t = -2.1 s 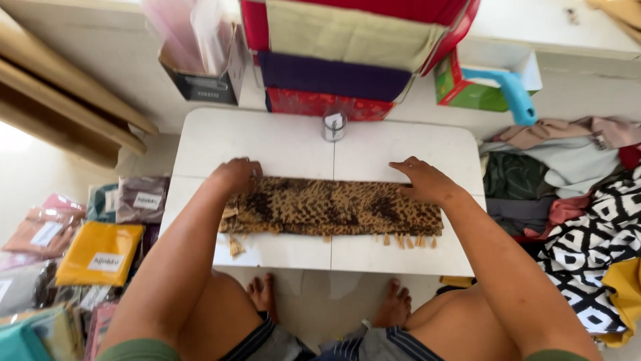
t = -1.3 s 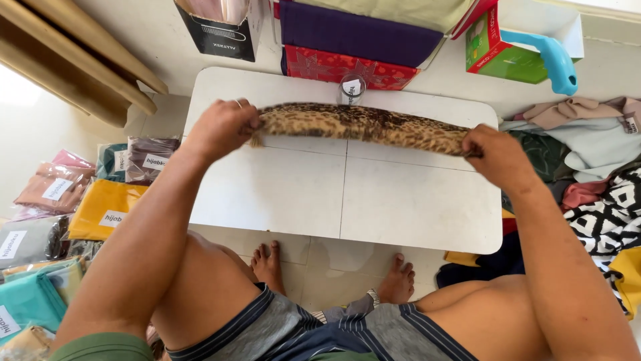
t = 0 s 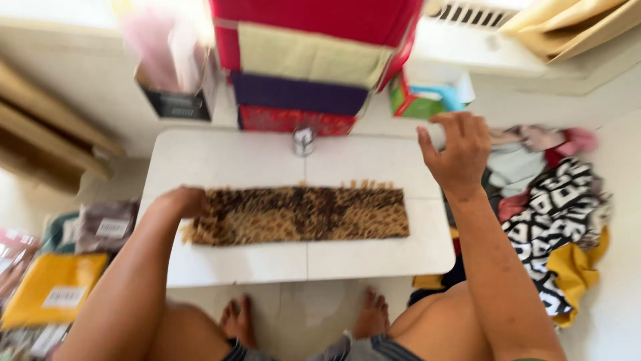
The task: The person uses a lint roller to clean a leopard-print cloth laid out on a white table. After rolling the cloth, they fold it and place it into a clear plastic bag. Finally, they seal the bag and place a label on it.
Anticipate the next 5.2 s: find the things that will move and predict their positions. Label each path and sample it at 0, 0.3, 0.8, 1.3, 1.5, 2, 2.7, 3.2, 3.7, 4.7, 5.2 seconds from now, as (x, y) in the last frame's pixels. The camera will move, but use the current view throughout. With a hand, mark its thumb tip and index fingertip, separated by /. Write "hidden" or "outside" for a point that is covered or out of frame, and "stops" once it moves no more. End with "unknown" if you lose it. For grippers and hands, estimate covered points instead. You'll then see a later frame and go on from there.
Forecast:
blue lint roller: (443, 97) (443, 95) (337, 159) (395, 205) (394, 205) (410, 199) (312, 203) (238, 206) (240, 207) (223, 228) (235, 227)
left hand: (209, 216)/(202, 208) (234, 226)/(231, 219) (218, 223)/(222, 217) (214, 229)/(215, 215) (216, 229)/(216, 210) (215, 226)/(213, 212) (206, 217)/(204, 207) (199, 209)/(196, 197) (197, 208)/(194, 197) (198, 207)/(197, 196) (208, 222)/(212, 215)
right hand: (415, 128)/(430, 120) (445, 101)/(466, 76) (359, 166)/(356, 148) (413, 205)/(406, 195) (412, 206)/(405, 195) (434, 203)/(422, 192) (328, 202)/(320, 193) (253, 205)/(245, 195) (251, 205)/(246, 196) (241, 226)/(232, 215) (253, 226)/(241, 214)

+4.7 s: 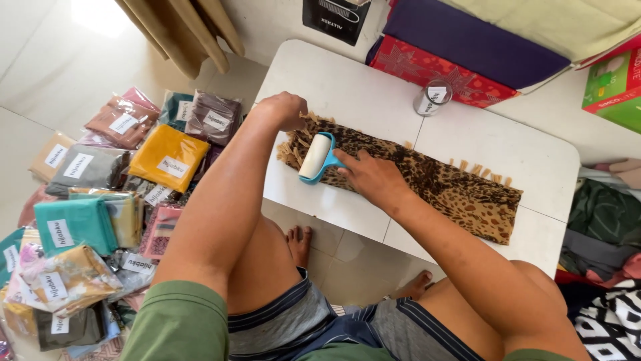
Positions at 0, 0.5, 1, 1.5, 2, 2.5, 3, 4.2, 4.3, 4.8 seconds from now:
blue lint roller: (324, 159) (334, 163) (451, 207) (541, 231) (501, 211) (498, 240) (502, 211) (346, 151) (341, 146) (334, 166)
left hand: (303, 126)/(304, 115) (308, 146)/(312, 141) (311, 159)/(307, 153) (307, 153)/(304, 152) (312, 149)/(309, 140) (314, 148)/(314, 138) (314, 148)/(311, 137) (309, 133)/(310, 123) (308, 132)/(310, 123) (305, 133)/(306, 128)
right hand: (343, 167)/(337, 151) (354, 171)/(345, 153) (476, 225)/(467, 208) (570, 264)/(569, 236) (522, 227)/(524, 212) (528, 247)/(526, 236) (523, 229)/(525, 213) (368, 158)/(354, 144) (365, 156)/(350, 139) (357, 177)/(345, 160)

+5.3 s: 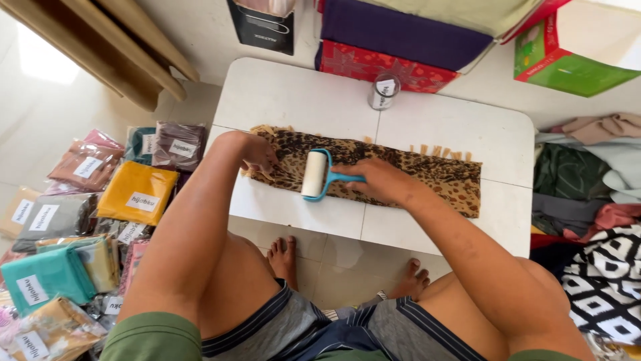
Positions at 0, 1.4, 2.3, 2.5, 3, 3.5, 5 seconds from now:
leopard-print cloth: (365, 160) (365, 160) (365, 160) (365, 160) (365, 160) (363, 176) (377, 189)
blue lint roller: (324, 175) (464, 213) outside outside (602, 72) stops
left hand: (271, 173)/(272, 159) (275, 161)/(275, 153) (279, 155)/(278, 147) (282, 156)/(282, 150) (282, 166)/(283, 157) (307, 163)/(310, 148) (343, 166)/(339, 155)
right hand: (347, 183)/(333, 169) (490, 204)/(487, 201) outside outside (603, 91)/outside (452, 176)/(474, 175) (395, 143)/(410, 127)

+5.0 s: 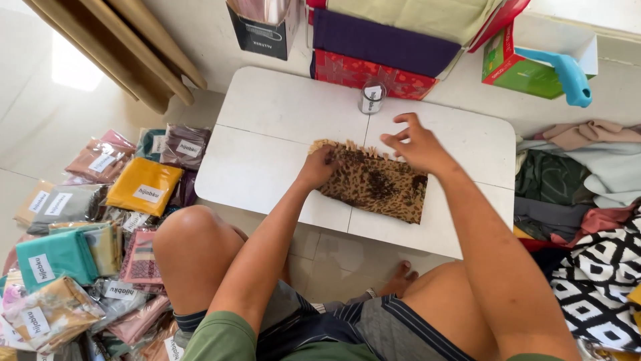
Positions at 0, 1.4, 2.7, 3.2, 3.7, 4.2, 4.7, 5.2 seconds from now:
leopard-print cloth: (371, 183) (356, 176) stops
blue lint roller: (561, 70) (561, 70) (405, 171) (347, 156) (342, 153) (376, 160) (374, 164) (419, 186)
left hand: (339, 161)/(335, 151) (304, 153)/(301, 135) (312, 179)/(317, 164) (308, 172)/(314, 161) (310, 167)/(313, 162) (315, 171)/(322, 167) (313, 170)/(317, 163) (310, 171)/(315, 167)
right hand: (384, 135)/(399, 122) (435, 151)/(432, 170) (431, 177)/(418, 166) (364, 156)/(358, 148) (361, 158)/(354, 146) (400, 166)/(388, 155) (395, 174)/(386, 161) (444, 195)/(431, 182)

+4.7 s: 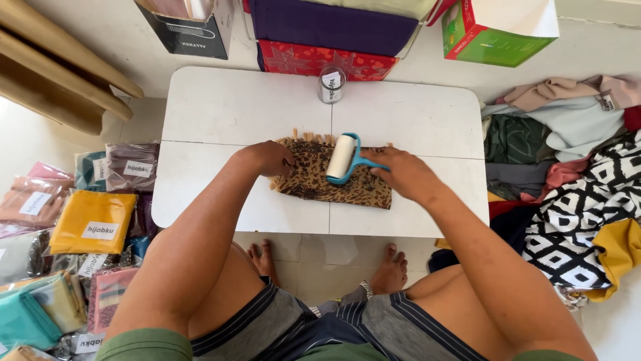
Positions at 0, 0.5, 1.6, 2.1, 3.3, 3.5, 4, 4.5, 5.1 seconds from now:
blue lint roller: (350, 159) (400, 175) (297, 170) (306, 172) (415, 180) (412, 177) (380, 161) (383, 153) (307, 156)
left hand: (285, 174)/(288, 165) (283, 175)/(287, 169) (281, 171)/(284, 156) (281, 162)/(292, 157) (276, 183)/(291, 144) (280, 175)/(290, 141) (291, 182)/(297, 162) (289, 176)/(291, 154) (288, 171)/(285, 140)
right hand: (373, 167)/(361, 154) (425, 181)/(409, 169) (318, 179)/(307, 163) (326, 178)/(316, 165) (439, 184)/(424, 172) (437, 185)/(426, 170) (397, 166)/(393, 155) (398, 163)/(392, 151) (324, 161)/(313, 149)

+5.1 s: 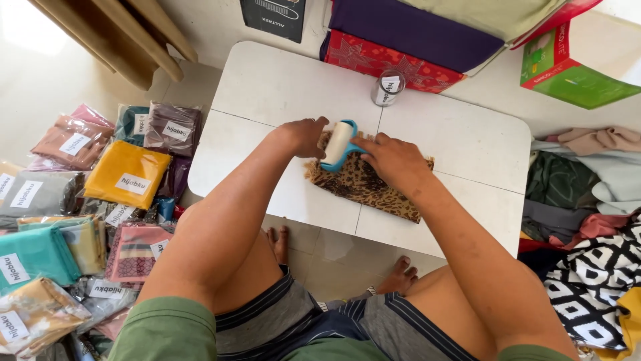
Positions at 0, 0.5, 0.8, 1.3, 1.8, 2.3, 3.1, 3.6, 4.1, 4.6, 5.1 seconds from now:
leopard-print cloth: (367, 180) (367, 180) (367, 180) (367, 180) (367, 180) (367, 180) (374, 165) (373, 167) (364, 168) (352, 160) (353, 158)
blue lint roller: (344, 145) (349, 172) (333, 164) (409, 190) (529, 90) (575, 74) (572, 67) stops
left hand: (322, 157)/(324, 125) (311, 148)/(319, 134) (316, 142)/(321, 131) (318, 166)/(331, 152) (323, 161)/(325, 147) (329, 169)/(334, 141) (337, 170)/(324, 148) (388, 165)/(389, 142) (375, 152)/(368, 150) (333, 157)/(314, 136) (358, 168)/(349, 137)
right hand: (365, 154)/(355, 140) (370, 181)/(359, 166) (355, 175)/(346, 161) (441, 203)/(426, 186) (557, 144)/(586, 100) (608, 84)/outside (409, 166)/(418, 166) (419, 164)/(426, 161) (381, 162)/(391, 151) (356, 156)/(361, 139) (346, 167)/(355, 139)

